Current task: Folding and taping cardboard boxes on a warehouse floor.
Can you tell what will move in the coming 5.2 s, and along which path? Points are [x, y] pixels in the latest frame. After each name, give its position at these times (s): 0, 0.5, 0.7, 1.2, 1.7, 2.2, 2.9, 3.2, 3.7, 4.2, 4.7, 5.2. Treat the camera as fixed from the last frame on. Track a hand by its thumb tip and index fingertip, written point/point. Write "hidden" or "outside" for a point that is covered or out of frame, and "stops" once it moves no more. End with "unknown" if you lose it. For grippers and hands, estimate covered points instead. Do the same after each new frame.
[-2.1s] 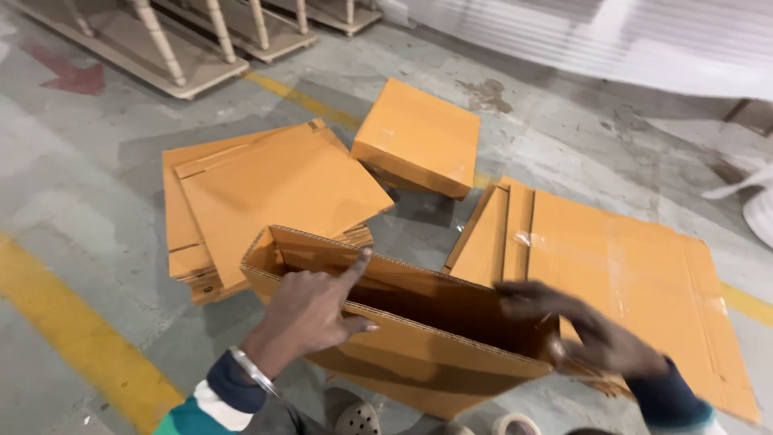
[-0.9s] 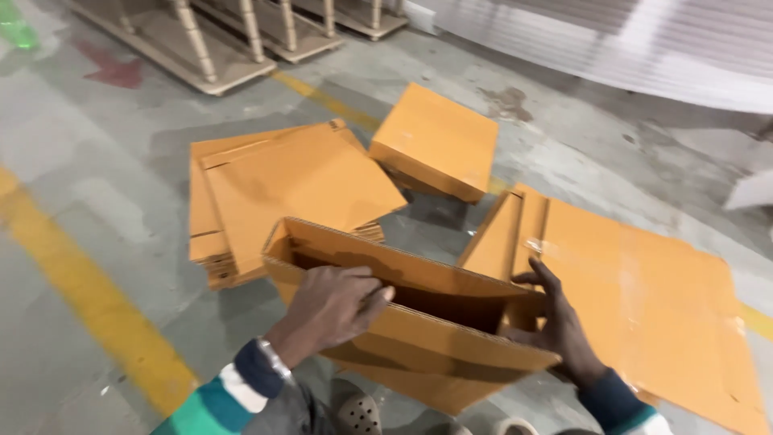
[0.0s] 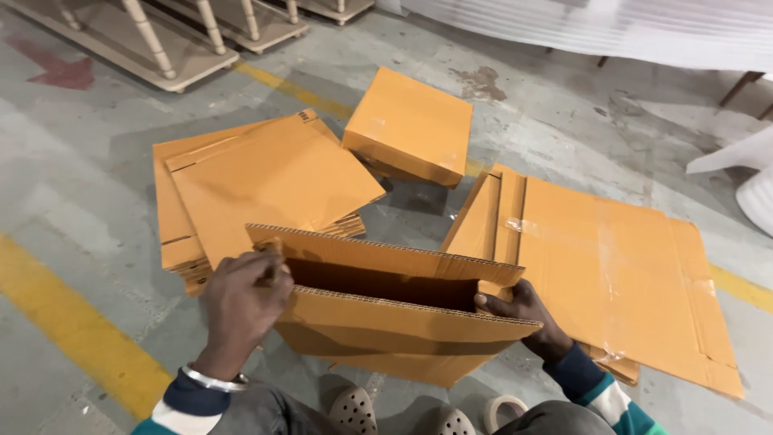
narrow brown cardboard box: [389, 309] [389, 314] [382, 307] [385, 303] [383, 302] [386, 306] [387, 305] [385, 301] [375, 298] [374, 300] [370, 297] [365, 314]
left hand: [286, 267]/[267, 254] [320, 311]/[266, 311] [320, 309]/[266, 310] [343, 265]/[324, 225] [345, 254]/[336, 256] [351, 261]/[344, 259] [367, 302]/[349, 253] [371, 323]/[374, 268] [368, 327]/[366, 275] [382, 328]/[369, 276] [417, 306]/[391, 275] [451, 269]/[414, 270]
right hand: [481, 298]/[477, 281] [477, 297]/[474, 280] [526, 281]/[522, 264] [472, 314]/[483, 301] [468, 314]/[482, 302] [452, 294]/[462, 298] [446, 281]/[457, 283] [444, 282]/[452, 276] [489, 324]/[482, 275] [489, 308]/[499, 262] [487, 304]/[492, 260] [496, 278]/[492, 262]

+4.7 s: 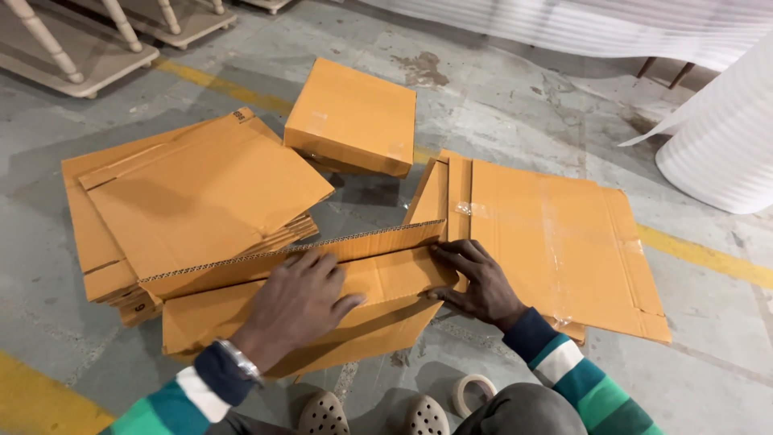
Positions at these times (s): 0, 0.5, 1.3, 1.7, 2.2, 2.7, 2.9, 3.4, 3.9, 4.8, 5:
narrow brown cardboard box: [308, 304] [305, 323] [301, 329] [296, 335] [299, 336] [303, 331] [300, 328] [300, 328] [300, 328] [307, 323] [310, 322]
left hand: [358, 308]/[329, 278] [388, 265]/[352, 270] [390, 284]/[367, 286] [398, 314]/[383, 279] [379, 327]/[383, 279] [281, 401]/[270, 287] [285, 384]/[262, 284] [288, 350]/[270, 290] [311, 351]/[283, 286] [387, 343]/[383, 276] [389, 340]/[384, 275]
right hand: [431, 294]/[433, 249] [439, 266]/[436, 249] [441, 272]/[428, 263] [441, 266]/[425, 260] [410, 335]/[392, 251] [401, 331]/[382, 260] [397, 328]/[381, 255] [395, 324]/[385, 255] [386, 322]/[377, 254] [534, 218]/[510, 188] [555, 221]/[535, 198]

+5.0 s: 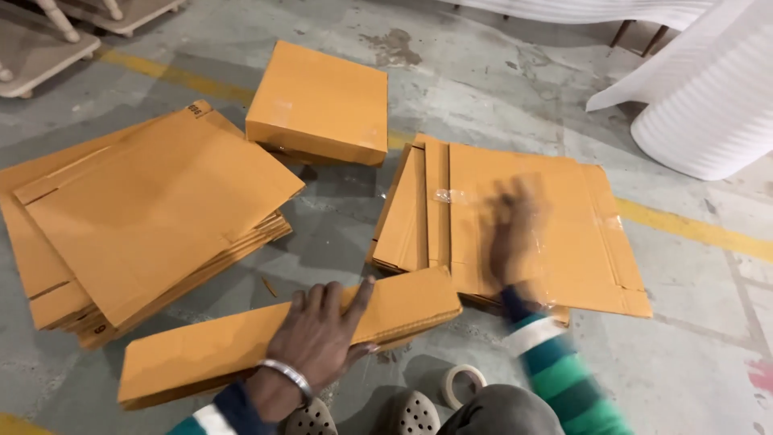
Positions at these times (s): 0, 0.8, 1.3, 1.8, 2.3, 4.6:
narrow brown cardboard box: [290, 336] [292, 329] [307, 324] [302, 325] [298, 334] [334, 311]
roll of clear packing tape: [464, 387] [464, 387] [464, 387] [464, 387] [464, 387] [479, 376]
left hand: [375, 348]/[366, 279] [234, 395]/[224, 301] [232, 382]/[218, 310] [227, 385]/[235, 314] [315, 267]/[299, 256] [359, 218]/[351, 202]
right hand: [542, 211]/[521, 186] [375, 333]/[359, 258] [375, 331]/[356, 257] [369, 330]/[335, 258] [371, 325]/[337, 253] [448, 394]/[458, 377]

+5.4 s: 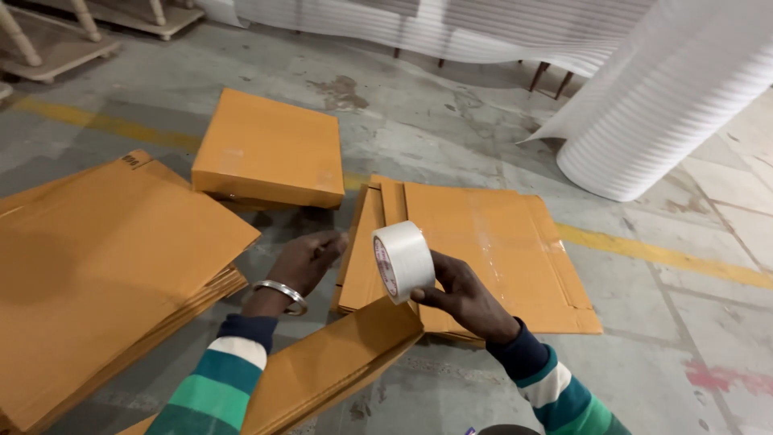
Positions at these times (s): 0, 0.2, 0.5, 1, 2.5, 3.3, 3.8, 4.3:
roll of clear packing tape: [403, 261] [375, 249] [359, 243] [357, 253] [414, 343] [418, 353] stops
left hand: [342, 245]/[328, 253] [323, 228]/[339, 218] [354, 244]/[355, 217] [350, 240]/[352, 225] [342, 255]/[341, 261] [344, 282]/[336, 292] [342, 278]/[334, 293] [347, 284]/[335, 304]
right hand: [412, 291]/[401, 257] [381, 271]/[371, 245] [357, 261]/[356, 251] [356, 265]/[351, 247] [430, 362]/[426, 320] [425, 363]/[415, 334] stops

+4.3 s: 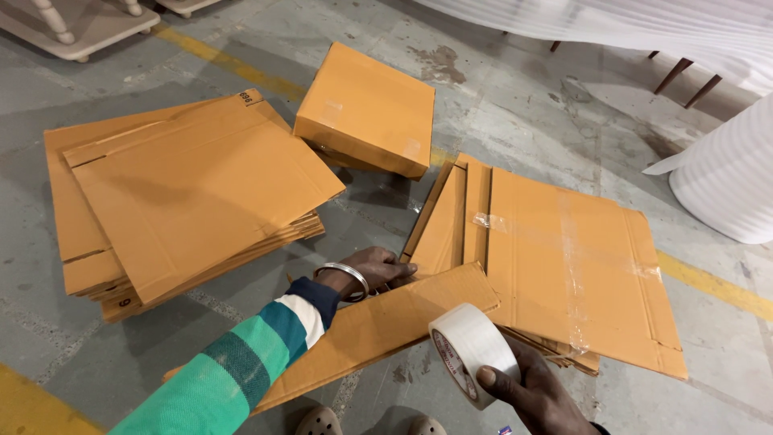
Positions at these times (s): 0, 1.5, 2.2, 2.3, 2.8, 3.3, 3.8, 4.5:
narrow brown cardboard box: [344, 338] [328, 326] [316, 325] [312, 327] [309, 322] [305, 327] [292, 325] [291, 321]
roll of clear packing tape: [473, 354] [456, 323] [439, 325] [438, 321] [421, 346] [422, 344] [407, 362] [496, 320]
left hand: [417, 267]/[399, 283] [412, 250]/[407, 260] [397, 314]/[369, 253] [400, 309]/[367, 253] [397, 310]/[366, 251] [417, 350]/[420, 307] [418, 320]/[414, 318] [421, 304]/[418, 307]
right hand: [485, 368]/[480, 334] [469, 333]/[450, 312] [445, 306]/[429, 290] [442, 298]/[426, 299] [423, 317]/[414, 321] [422, 329]/[414, 311] [405, 327]/[400, 317] [483, 323]/[482, 315]

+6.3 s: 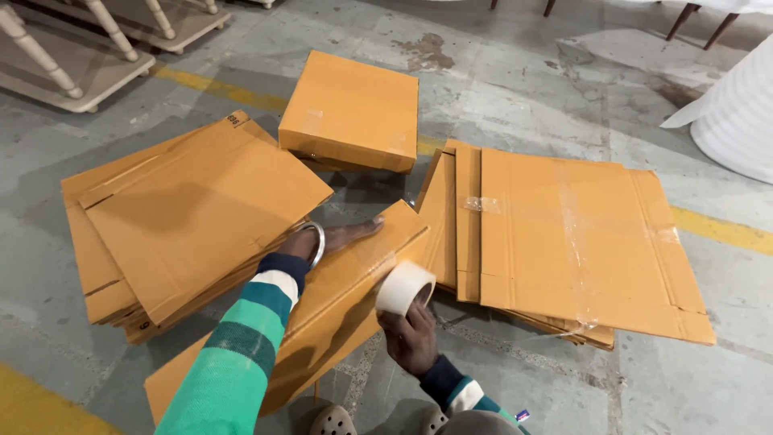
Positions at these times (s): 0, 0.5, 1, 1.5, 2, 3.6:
narrow brown cardboard box: [302, 314] [301, 321] [282, 345] [282, 345] [282, 345] [284, 327]
roll of clear packing tape: [406, 291] [406, 337] [483, 299] [241, 347] [282, 371] [242, 403]
left hand: [322, 229]/[305, 224] [376, 226]/[355, 223] [214, 306]/[207, 276] [214, 307]/[227, 288] [219, 268]/[223, 274] [180, 307]/[213, 282]
right hand: [383, 319]/[380, 308] [394, 352]/[393, 346] [488, 302]/[483, 287] [221, 369]/[224, 272] outside/[238, 351] outside/[245, 385]

